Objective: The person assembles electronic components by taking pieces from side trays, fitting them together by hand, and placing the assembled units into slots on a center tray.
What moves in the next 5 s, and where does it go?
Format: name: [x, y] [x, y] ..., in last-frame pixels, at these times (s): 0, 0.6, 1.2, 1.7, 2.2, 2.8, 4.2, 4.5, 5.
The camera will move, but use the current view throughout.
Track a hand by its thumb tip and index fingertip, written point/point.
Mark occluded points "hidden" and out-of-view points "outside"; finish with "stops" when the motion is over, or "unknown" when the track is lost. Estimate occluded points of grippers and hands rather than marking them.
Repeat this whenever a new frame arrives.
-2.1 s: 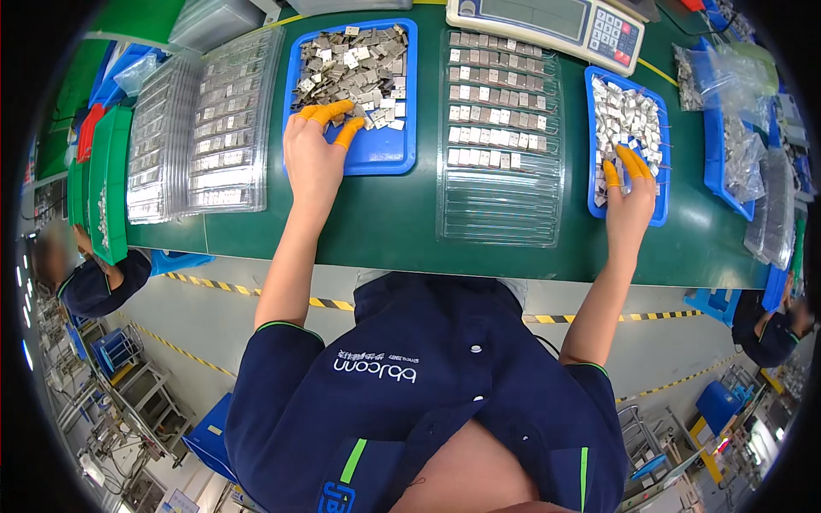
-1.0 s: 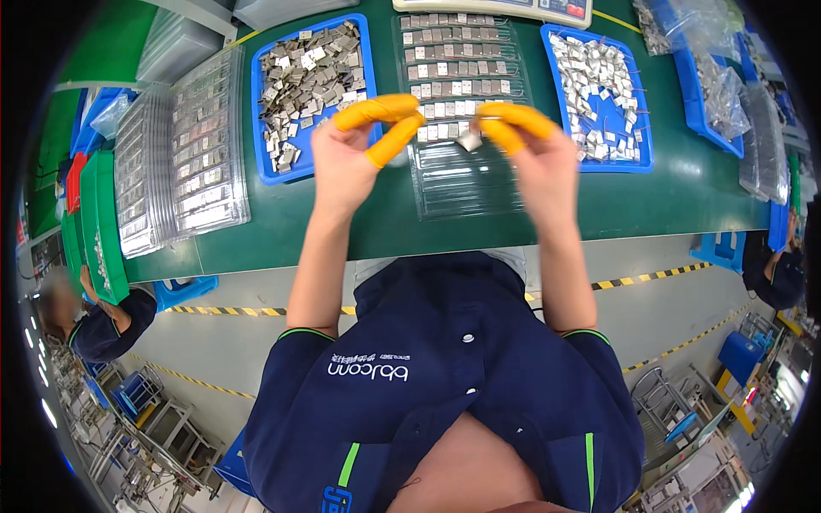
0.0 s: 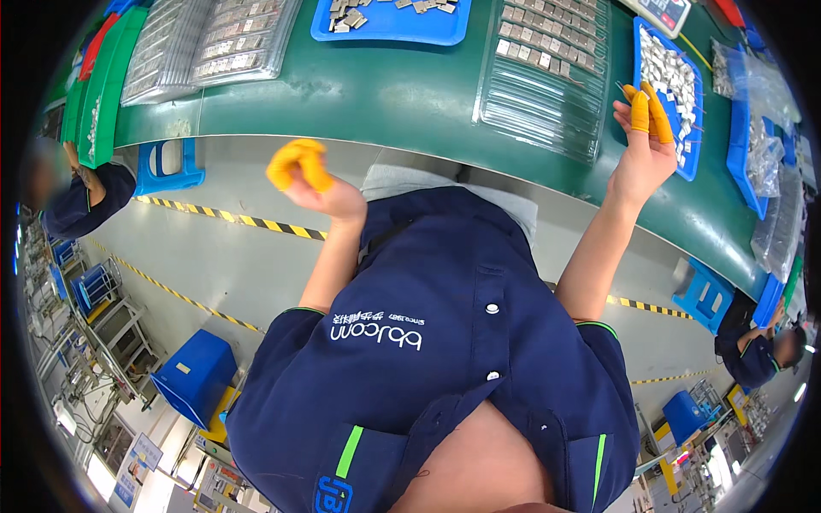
small metal shell: hidden hidden hidden hidden [530, 57] [532, 65] [566, 79] stops
white insert with wire: [631, 92] [645, 138] [637, 128] [601, 94] [551, 64] [547, 53] hidden hidden hidden
left hand: [308, 152]/[301, 150] [466, 147]/[474, 131] [477, 148]/[479, 139] [508, 167]/[522, 143] [521, 55]/[529, 40] [524, 75]/[530, 53] [508, 44]/[509, 21] [414, 28]/[414, 12] [395, 22]/[386, 7]
right hand: [640, 103]/[645, 88] [649, 153]/[657, 137] [639, 144]/[646, 126] [600, 103]/[607, 81] [561, 82]/[570, 62] [556, 75]/[561, 57] [580, 93]/[586, 83] [575, 94]/[574, 81] [645, 133]/[655, 123]

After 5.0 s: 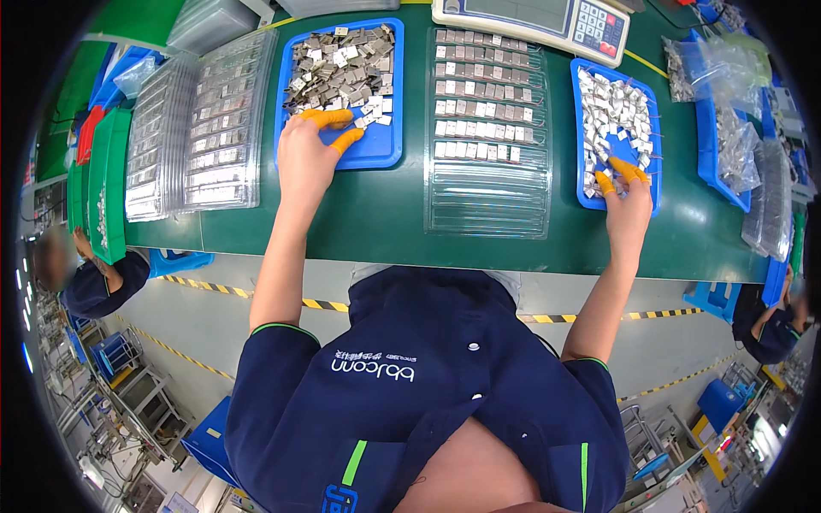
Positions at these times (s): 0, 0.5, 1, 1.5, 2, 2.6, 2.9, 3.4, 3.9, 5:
small metal shell: hidden hidden hidden [319, 100] [466, 134] [480, 147] [488, 156] [496, 171] [491, 188] [500, 202]
white insert with wire: hidden [628, 158] [626, 157] [626, 146] [535, 145] [498, 155] [497, 176] [504, 183] hidden hidden
left hand: [352, 132]/[341, 117] [363, 120]/[350, 114] [364, 118]/[352, 100] [337, 106]/[322, 83] [457, 144]/[457, 123] [480, 158]/[477, 135] [480, 166]/[476, 135] [491, 182]/[501, 152] [483, 198]/[482, 186] [494, 217]/[496, 211]
right hand: [608, 180]/[617, 166] [626, 169]/[633, 157] [621, 164]/[631, 153] [621, 160]/[631, 148] [541, 157]/[542, 136] [511, 168]/[511, 150] [499, 181]/[502, 150] [496, 195]/[505, 167] [511, 215]/[507, 186] [537, 210]/[530, 197]

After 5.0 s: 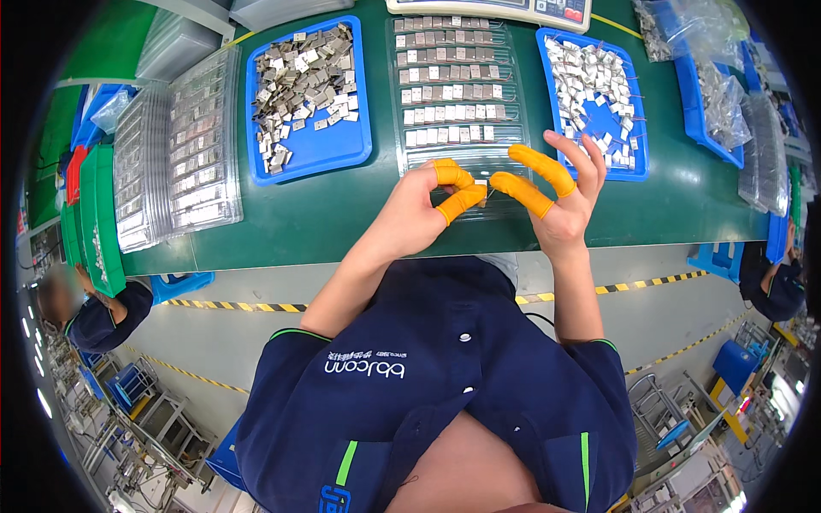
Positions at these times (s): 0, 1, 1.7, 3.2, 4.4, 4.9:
small metal shell: [481, 185] [501, 137] [495, 133] stops
small metal shell: hidden hidden hidden [426, 119] [459, 159] [473, 178]
white insert with wire: hidden hidden hidden [495, 138] [472, 179] hidden
left hand: [475, 200]/[477, 194] [351, 165]/[362, 155] [292, 158]/[288, 146] [414, 129]/[414, 105] [458, 175]/[447, 151] [462, 182]/[460, 177]
right hand: [518, 188]/[508, 175] [532, 146]/[525, 134] [548, 137]/[544, 118] [506, 158]/[505, 133] [475, 189]/[470, 163] [488, 200]/[489, 179]

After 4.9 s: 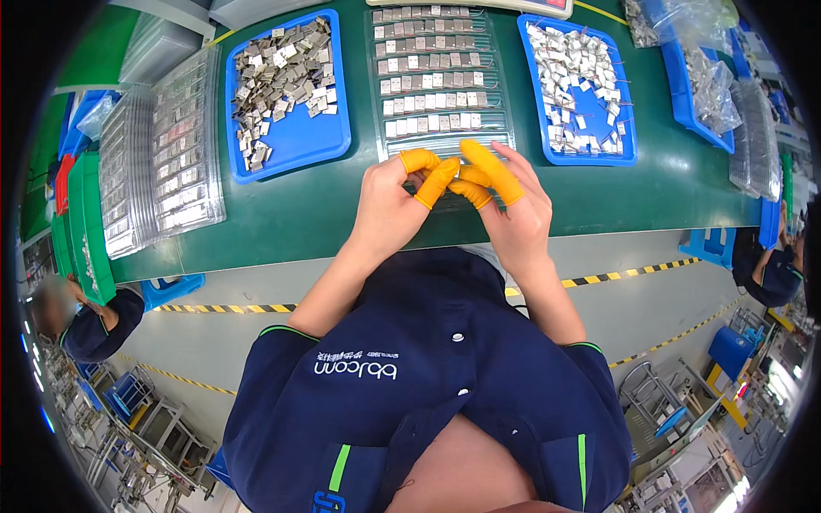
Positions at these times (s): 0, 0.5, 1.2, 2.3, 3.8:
small metal shell: [458, 168] [458, 161] [470, 180] [497, 124] [477, 122]
left hand: [445, 171]/[443, 167] [446, 160]/[440, 151] [452, 189]/[452, 172] [447, 132]/[448, 113] [279, 112]/[271, 102]
right hand: [472, 188]/[472, 166] [462, 175]/[462, 158] [462, 210]/[458, 193] [516, 128]/[511, 119] [601, 113]/[610, 107]

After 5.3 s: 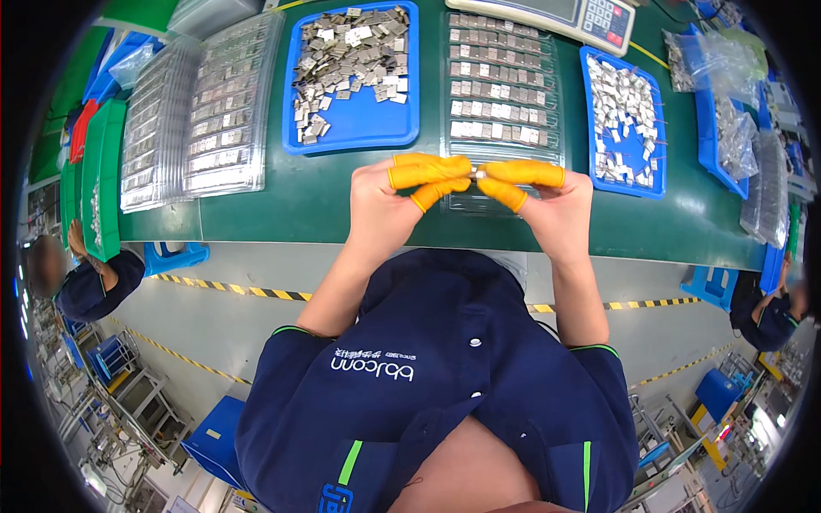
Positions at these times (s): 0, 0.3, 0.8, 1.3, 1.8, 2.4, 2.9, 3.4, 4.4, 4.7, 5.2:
small metal shell: [470, 173] [461, 215] [461, 157] hidden hidden hidden hidden hidden [454, 151] stops
white insert with wire: [481, 174] [465, 218] hidden hidden hidden hidden hidden hidden hidden hidden hidden
small metal shell: hidden hidden hidden hidden hidden hidden hidden hidden [474, 106] [506, 133] [499, 153]
white insert with wire: hidden hidden hidden hidden hidden hidden hidden hidden [542, 116] [520, 133] [510, 161]
left hand: [450, 183]/[456, 161] [439, 219]/[450, 207] [329, 135]/[324, 122] [284, 133]/[275, 116] [294, 134]/[282, 114] [301, 131]/[291, 117] [296, 73]/[287, 62] [326, 55]/[320, 45] [469, 119]/[470, 98] [486, 148]/[498, 135] [489, 159]/[495, 140]
right hand: [492, 187]/[492, 166] [466, 226]/[461, 202] [477, 162]/[475, 150] [386, 140]/[373, 123] [328, 123]/[317, 112] [370, 104]/[359, 92] [639, 137]/[648, 136] [613, 121]/[620, 117] [551, 132]/[551, 111] [535, 142]/[534, 122] [512, 171]/[523, 148]

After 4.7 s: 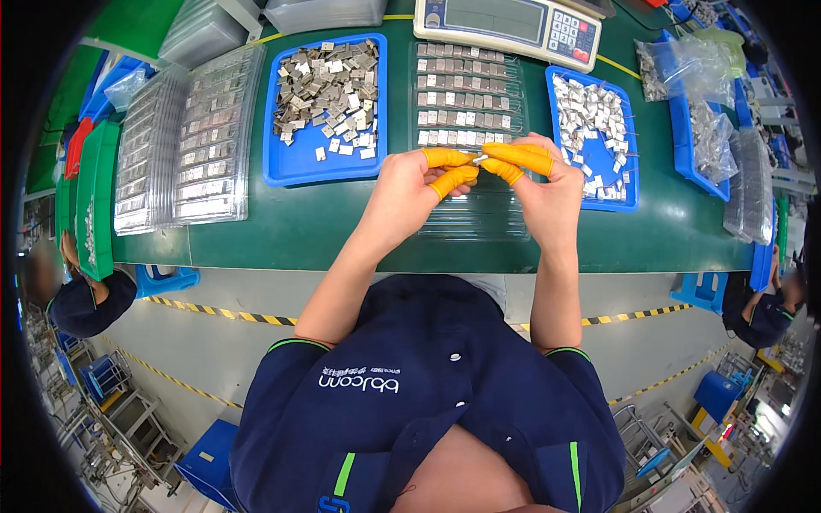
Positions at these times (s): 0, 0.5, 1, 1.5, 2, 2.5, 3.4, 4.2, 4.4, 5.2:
small metal shell: [472, 159] [461, 181] [466, 208] [434, 182] [434, 178] [434, 178] [434, 178] hidden hidden hidden
white insert with wire: [482, 159] [473, 187] hidden hidden hidden hidden hidden hidden hidden hidden
small metal shell: hidden hidden hidden hidden hidden hidden hidden [457, 156] [456, 168] [452, 178]
white insert with wire: hidden hidden hidden hidden hidden hidden hidden [470, 147] [466, 156] [464, 187]
left hand: [453, 175]/[464, 161] [451, 187]/[458, 168] [454, 212]/[462, 205] [343, 158]/[347, 141] [307, 158]/[297, 143] [337, 154]/[324, 138] [336, 142]/[330, 131] [445, 168]/[448, 146] [446, 177]/[448, 156] [436, 189]/[438, 165]
right hand: [498, 167]/[496, 147] [475, 197]/[485, 174] [464, 217]/[463, 190] [449, 191]/[451, 179] [540, 152]/[545, 136] [582, 160]/[594, 145] [580, 158]/[588, 150] [481, 161]/[482, 137] [481, 170]/[480, 145] [471, 199]/[467, 175]

